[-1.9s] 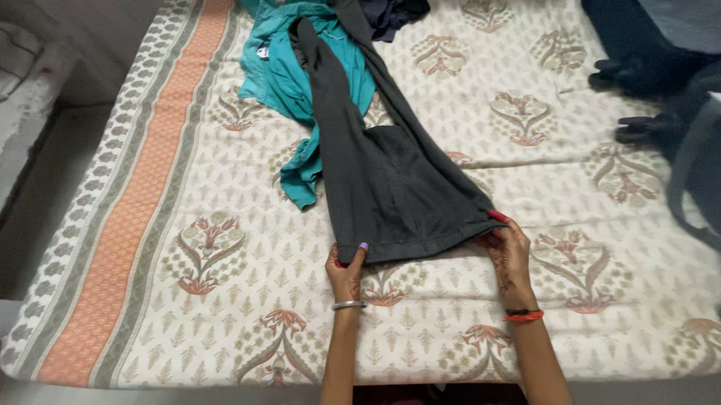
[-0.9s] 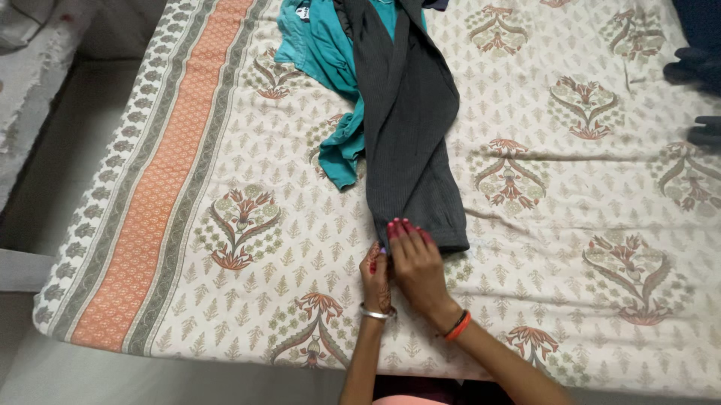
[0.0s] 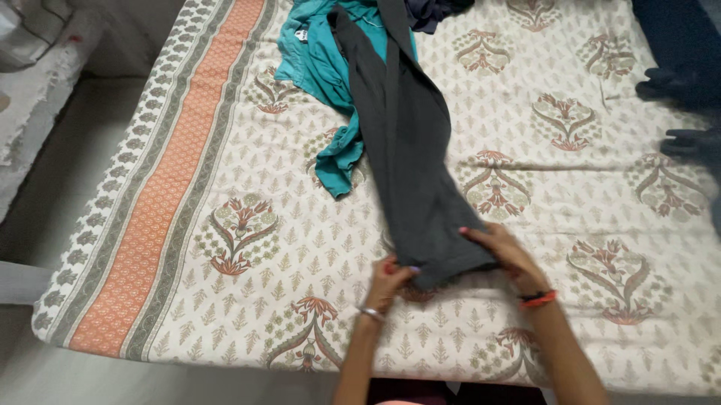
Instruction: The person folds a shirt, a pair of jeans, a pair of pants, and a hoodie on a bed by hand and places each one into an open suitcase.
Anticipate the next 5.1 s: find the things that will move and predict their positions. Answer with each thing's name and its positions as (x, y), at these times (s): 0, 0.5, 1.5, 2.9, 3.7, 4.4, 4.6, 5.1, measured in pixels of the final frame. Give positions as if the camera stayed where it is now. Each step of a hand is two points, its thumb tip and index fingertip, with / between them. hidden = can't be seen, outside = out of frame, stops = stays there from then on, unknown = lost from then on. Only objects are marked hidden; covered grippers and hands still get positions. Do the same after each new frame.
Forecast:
dark gray pants: (410, 152) (510, 188) (499, 183) (493, 192) (484, 188) (518, 179) (528, 184) (560, 202)
left hand: (415, 271)/(407, 259) (624, 294)/(618, 291) (438, 187)/(417, 166) (413, 178)/(405, 183) (388, 157)/(378, 165) (425, 197)/(421, 201) (436, 215)/(430, 218) (439, 222)/(418, 216)
right hand: (464, 232)/(460, 238) (653, 244)/(674, 231) (493, 225)/(494, 215) (661, 278)/(676, 237) (654, 271)/(667, 243) (701, 229)/(682, 201) (704, 234)/(692, 213) (506, 211)/(512, 188)

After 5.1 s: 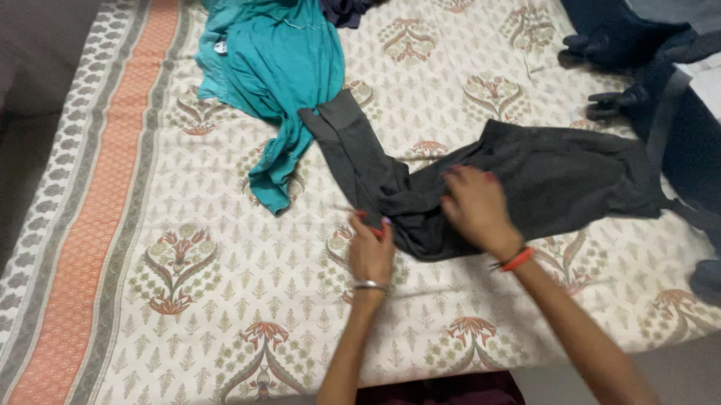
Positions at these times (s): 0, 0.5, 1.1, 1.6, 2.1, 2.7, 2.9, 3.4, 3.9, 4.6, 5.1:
dark gray pants: (496, 186) (479, 188) (453, 191) (444, 194) (431, 191) (445, 189) (435, 191) (419, 187) (417, 185) (428, 194) (436, 189)
left hand: (385, 223)/(364, 219) (348, 172)/(321, 144) (261, 227)/(264, 218) (214, 217)/(227, 205) (255, 228)/(200, 222) (230, 205)/(233, 202) (221, 210)/(222, 202) (215, 223)/(190, 199) (202, 225)/(170, 199) (374, 238)/(370, 198) (413, 207)/(406, 178)
right hand: (446, 202)/(449, 178) (363, 175)/(369, 155) (382, 134)/(367, 138) (340, 107)/(330, 100) (293, 170)/(283, 155) (340, 159)/(334, 149) (359, 213)/(360, 197) (387, 221)/(378, 213) (421, 201)/(421, 193) (491, 129)/(491, 124) (540, 171)/(562, 149)

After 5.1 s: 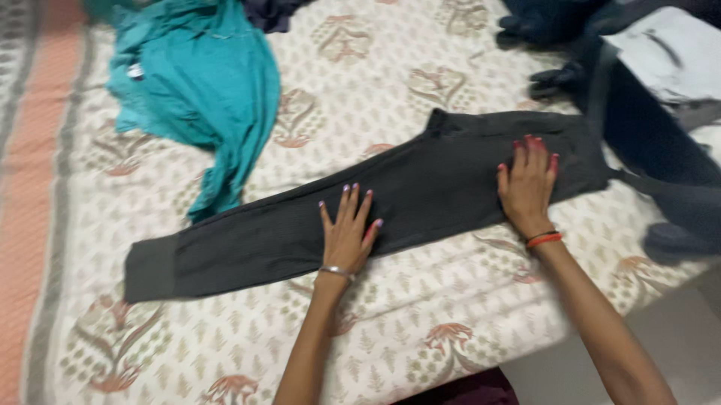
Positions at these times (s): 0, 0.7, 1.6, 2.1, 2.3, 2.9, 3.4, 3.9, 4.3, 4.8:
dark gray pants: (400, 200) (379, 202) (383, 200) (292, 232) (288, 234) (265, 241) (297, 242) (362, 248) (365, 246) (370, 243)
left hand: (379, 222)/(368, 192) (424, 203)/(418, 177) (310, 206)/(301, 183) (176, 255)/(177, 233) (156, 262)/(157, 246) (286, 238)/(271, 213) (386, 248)/(365, 214) (506, 270)/(479, 223) (497, 276)/(492, 239) (473, 251)/(471, 227)
right hand: (500, 168)/(517, 144) (554, 162)/(581, 151) (320, 227)/(324, 183) (191, 282)/(185, 233) (173, 292)/(167, 249) (370, 209)/(389, 188) (407, 220)/(400, 217) (498, 206)/(491, 206) (452, 174)/(446, 167) (469, 200)/(482, 190)

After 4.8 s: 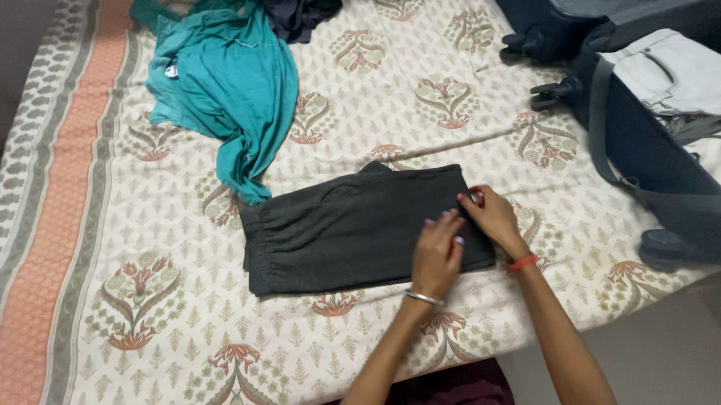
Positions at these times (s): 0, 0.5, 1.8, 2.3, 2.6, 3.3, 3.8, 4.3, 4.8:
dark gray pants: (366, 231) (331, 240) (302, 245) (360, 236) (410, 232) (645, 218) outside outside outside
left hand: (460, 241)/(460, 219) (357, 205)/(366, 188) (268, 238)/(270, 245) (313, 229)/(318, 229) (360, 220)/(363, 215) (545, 193)/(544, 183) (661, 160)/(659, 156) outside outside
right hand: (462, 199)/(475, 191) (386, 201)/(390, 165) (347, 235)/(350, 235) (413, 219)/(405, 223) (463, 223)/(453, 226) (686, 237)/(663, 223) outside outside outside

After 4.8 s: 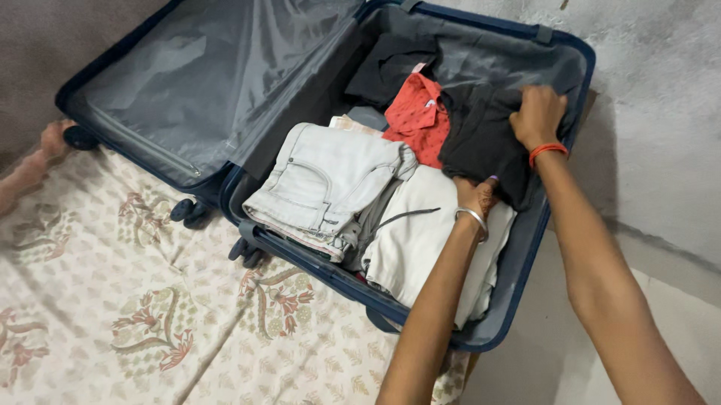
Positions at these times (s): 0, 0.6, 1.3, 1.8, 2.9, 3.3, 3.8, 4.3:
dark gray pants: (490, 137) (495, 133) (507, 149) (507, 149) hidden hidden hidden hidden
left hand: (496, 179)/(470, 165) (471, 161)/(455, 146) (421, 236)/(412, 226) (334, 290)/(302, 259) outside outside outside outside
right hand: (519, 112)/(522, 99) (476, 171)/(479, 139) (461, 190)/(470, 170) (344, 272)/(358, 232) outside outside outside outside

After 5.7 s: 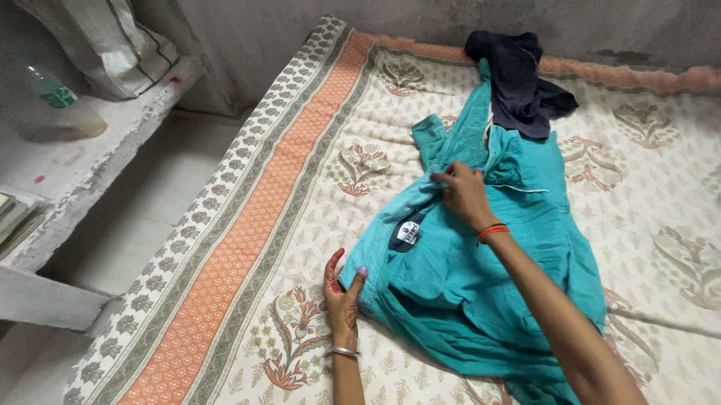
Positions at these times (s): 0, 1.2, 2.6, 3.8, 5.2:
teal shirt: (490, 264) (599, 333) (620, 326) (617, 324) (639, 332)
left hand: (365, 268)/(343, 250) (526, 323)/(522, 295) outside/(560, 384) (570, 391)/(560, 383) (581, 401)/(570, 386)
right hand: (445, 191)/(433, 177) outside (607, 396)/(613, 364) (583, 400)/(600, 392) outside/(604, 403)

